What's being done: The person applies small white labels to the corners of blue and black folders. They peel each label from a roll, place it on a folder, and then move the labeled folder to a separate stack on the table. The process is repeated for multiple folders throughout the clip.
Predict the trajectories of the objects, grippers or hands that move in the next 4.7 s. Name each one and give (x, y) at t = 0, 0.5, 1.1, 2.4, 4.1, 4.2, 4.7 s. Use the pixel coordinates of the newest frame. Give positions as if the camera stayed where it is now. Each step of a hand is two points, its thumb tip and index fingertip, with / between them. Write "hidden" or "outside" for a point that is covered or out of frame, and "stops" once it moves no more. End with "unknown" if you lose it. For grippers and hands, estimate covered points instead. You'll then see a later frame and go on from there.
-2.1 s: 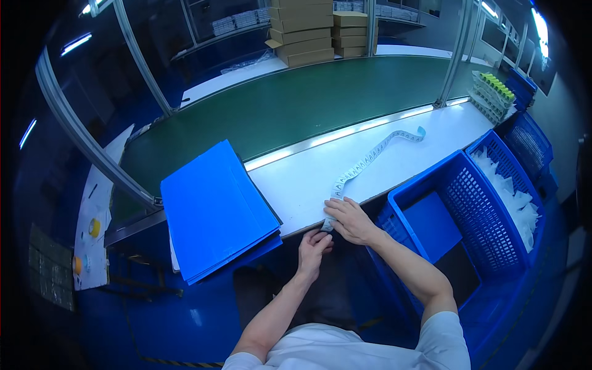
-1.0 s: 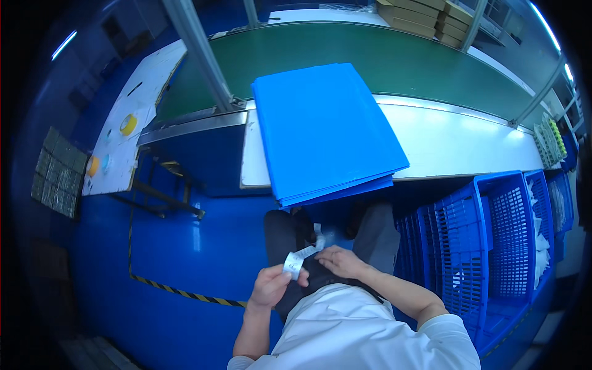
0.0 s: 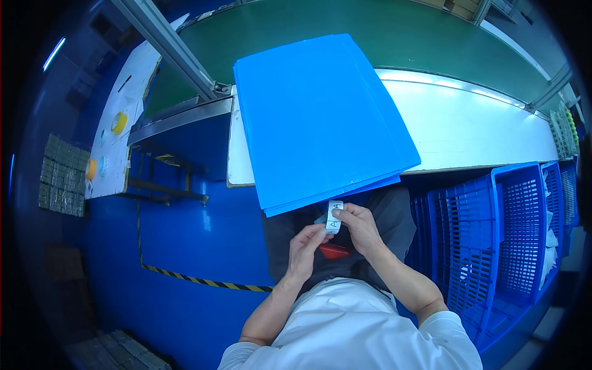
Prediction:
plain blue folder: (322, 120) (322, 120) (322, 120) (322, 120) (440, 79) (434, 99) (435, 99)
small white label: hidden hidden hidden (353, 224) (430, 95) (427, 114) (433, 116)
left hand: (322, 232)/(326, 225) (331, 228)/(335, 232) (336, 221)/(337, 218) (345, 226)/(343, 218) (338, 232)/(339, 227) (333, 228)/(334, 221) (339, 232)/(342, 219)
right hand: (335, 212)/(330, 214) (340, 213)/(340, 211) (343, 231)/(347, 220) (357, 224)/(354, 220) (451, 135)/(445, 115) (445, 150)/(439, 131) (391, 216)/(388, 213)

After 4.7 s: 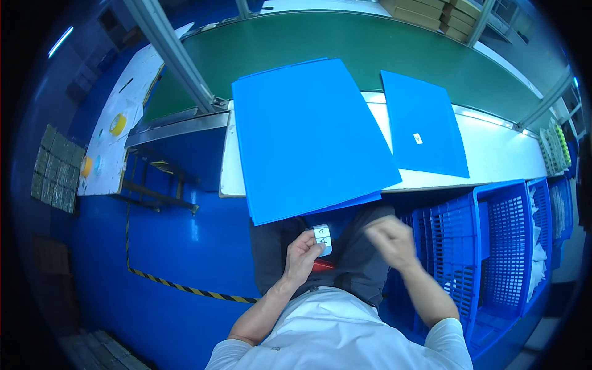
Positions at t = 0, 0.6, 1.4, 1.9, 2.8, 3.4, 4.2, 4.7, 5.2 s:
strip of labels on backing paper: (322, 240) (326, 234) (316, 241) (318, 245) (324, 245) (322, 242) (326, 240) (327, 244) (331, 249)
plain blue folder: (311, 139) (311, 139) (311, 139) (311, 139) (312, 136) (400, 73) (428, 119) stops
small white label: hidden hidden (321, 242) (316, 219) (299, 188) (431, 109) (418, 139) stops
small white label: hidden hidden hidden hidden hidden hidden hidden (331, 236) (284, 177)
left hand: (323, 245)/(326, 233) (323, 247)/(325, 242) (318, 248)/(324, 245) (316, 249)/(323, 246) (323, 247)/(329, 246) (322, 245)/(327, 243) (324, 247)/(331, 238) (321, 252)/(329, 244) (327, 255)/(333, 247)
right hand: (372, 231)/(370, 228) (334, 225)/(330, 225) (327, 246)/(325, 240) (330, 220)/(325, 213) (324, 232)/(315, 206) (445, 141)/(442, 122) (332, 245)/(332, 233) (338, 240)/(335, 233) (292, 186)/(287, 177)

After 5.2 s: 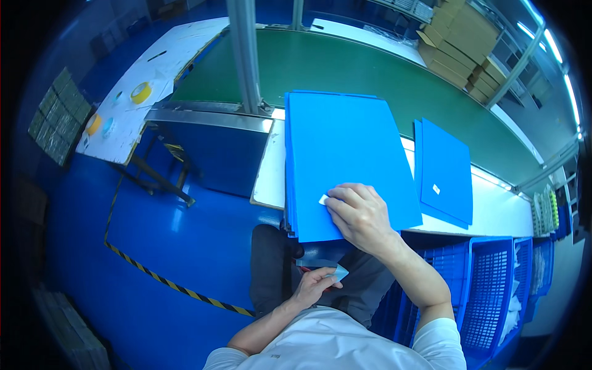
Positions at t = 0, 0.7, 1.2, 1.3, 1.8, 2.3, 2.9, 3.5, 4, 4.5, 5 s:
plain blue folder: (350, 162) (438, 133) (446, 169) stops
blue folder with printed shipping label: hidden (353, 168) (353, 168) (353, 168) (353, 168) (353, 168) (353, 168) (353, 168) (353, 168) (353, 168) (367, 172)
small white label: (324, 200) (445, 167) (437, 183) stops
small white label: hidden hidden hidden hidden hidden (344, 262) (341, 262) (344, 262) (392, 184) (382, 194) (421, 191)
left hand: (334, 278)/(340, 272) (331, 273)/(338, 271) (335, 274)/(343, 264) (334, 271)/(342, 262) (329, 275)/(341, 265) (336, 276)/(340, 270) (335, 273)/(339, 271) (336, 276)/(340, 274) (339, 285)/(344, 281) stops
right hand: (332, 211)/(331, 201) (454, 195)/(452, 175) (378, 265)/(380, 257) (348, 279)/(355, 263) (352, 270)/(355, 253) (347, 265)/(346, 259) (342, 275)/(343, 263) (346, 272)/(346, 266) (393, 193)/(396, 187) (371, 239)/(380, 195) (424, 215)/(424, 202)

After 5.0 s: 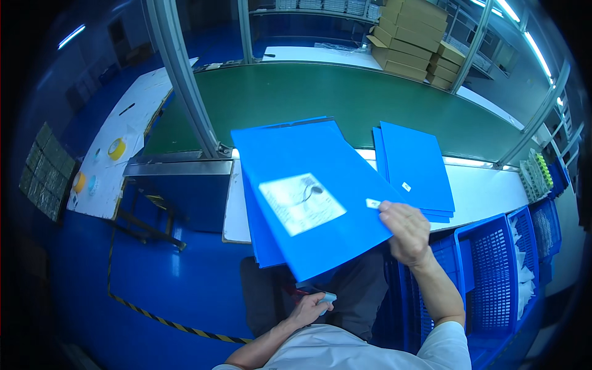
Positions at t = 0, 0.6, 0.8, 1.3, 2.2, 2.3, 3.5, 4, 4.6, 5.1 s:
strip of labels on backing paper: (327, 299) (320, 289) (320, 286) (322, 292) (321, 293) (320, 292) (327, 299) (326, 302) (324, 293) (326, 291)
blue folder with printed shipping label: (316, 196) (415, 167) (409, 169) (409, 169) (409, 169) (409, 169) (409, 169) (409, 169) hidden hidden
blue folder with red-crossed label: hidden (309, 193) (309, 193) (309, 193) (309, 193) (309, 193) (309, 193) (308, 192) (415, 165) (411, 169)
small white label: (373, 203) (427, 192) (425, 192) (425, 192) (425, 192) (425, 192) (425, 192) (425, 192) hidden hidden
small white label: hidden hidden hidden (327, 281) (323, 283) (325, 280) (283, 234) (289, 232) (406, 186) (405, 187)
left hand: (328, 303)/(332, 301) (319, 293)/(327, 289) (320, 293)/(327, 287) (319, 298)/(329, 288) (321, 293)/(325, 289) (320, 295)/(325, 290) (329, 299)/(335, 295) (326, 303)/(331, 299) (323, 295)/(331, 289) (323, 297)/(331, 288)
right hand: (389, 224)/(383, 212) (433, 211)/(430, 202) (359, 277)/(359, 265) (330, 289)/(327, 279) (330, 282)/(325, 281) (333, 280)/(329, 277) (306, 271)/(286, 231) (314, 261)/(295, 237) (416, 207)/(408, 191) (331, 294)/(330, 280)

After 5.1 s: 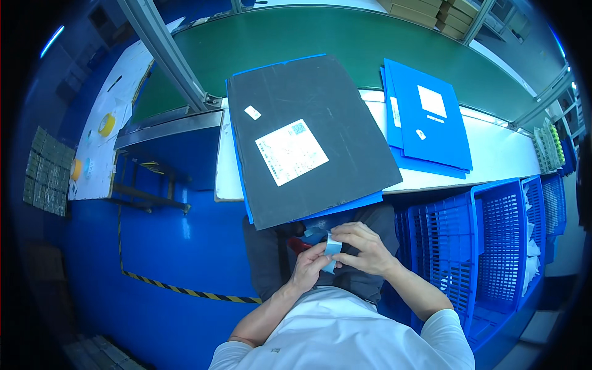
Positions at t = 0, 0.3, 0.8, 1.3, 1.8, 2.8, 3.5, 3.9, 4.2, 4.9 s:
strip of labels on backing paper: (331, 251) (329, 256) (331, 257) (330, 257) (331, 255) (323, 240) (324, 249) (317, 244) (325, 245) (324, 252)
black folder: (309, 139) (309, 139) (309, 139) (309, 139) (422, 92) (422, 113) stops
small white label: (332, 238) (331, 244) (360, 146) (350, 160) (454, 123) (447, 144) stops
small white label: hidden hidden hidden hidden hidden (324, 231) (323, 243) (322, 241) (332, 234) (285, 179)
right hand: (336, 255)/(335, 239) (338, 251)/(334, 242) (369, 152)/(369, 142) (360, 200)/(353, 167) (461, 151)/(454, 132) (329, 237)/(321, 237) (332, 252)/(328, 240) (332, 248)/(329, 240) (337, 240)/(334, 235) (298, 228)/(289, 177)

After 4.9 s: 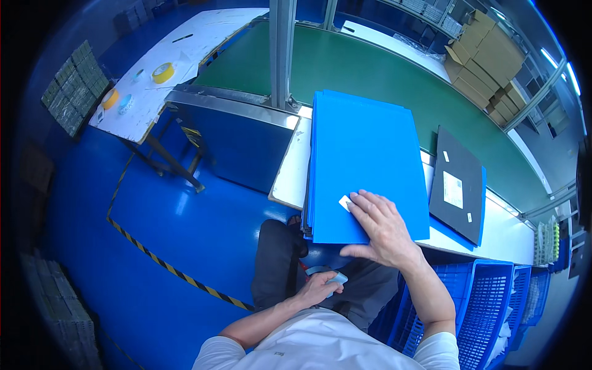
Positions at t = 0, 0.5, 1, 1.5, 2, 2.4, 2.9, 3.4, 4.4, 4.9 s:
strip of labels on backing paper: (337, 278) (340, 283) (342, 269) (344, 269) (345, 277) (345, 275) (348, 275) (345, 282) (343, 284) (335, 285)
plain blue folder: (368, 167) (402, 153) (469, 190) stops
plain blue folder: hidden (392, 170) (392, 170) (392, 170) (392, 170) (392, 170) (392, 170) (392, 170) (370, 159) (468, 115)
small white label: (346, 203) (423, 182) (450, 198) stops
small white label: hidden hidden hidden hidden (354, 268) (351, 271) (356, 265) (324, 174) hidden hidden
left hand: (338, 284)/(343, 283) (341, 286)/(345, 283) (341, 275)/(347, 267) (344, 276)/(350, 264) (341, 280)/(350, 268) (346, 276)/(352, 272) (343, 278)/(350, 273) (343, 285)/(349, 282) (341, 284)/(347, 280) (334, 283)/(341, 282)
right hand: (344, 249)/(353, 203) (439, 218)/(439, 200) (439, 233)/(445, 220) (388, 259)/(396, 249) (356, 275)/(358, 264) (354, 277)/(354, 268) (362, 269)/(356, 265) (334, 181)/(335, 174) (293, 213)/(305, 188) (496, 170)/(501, 153)

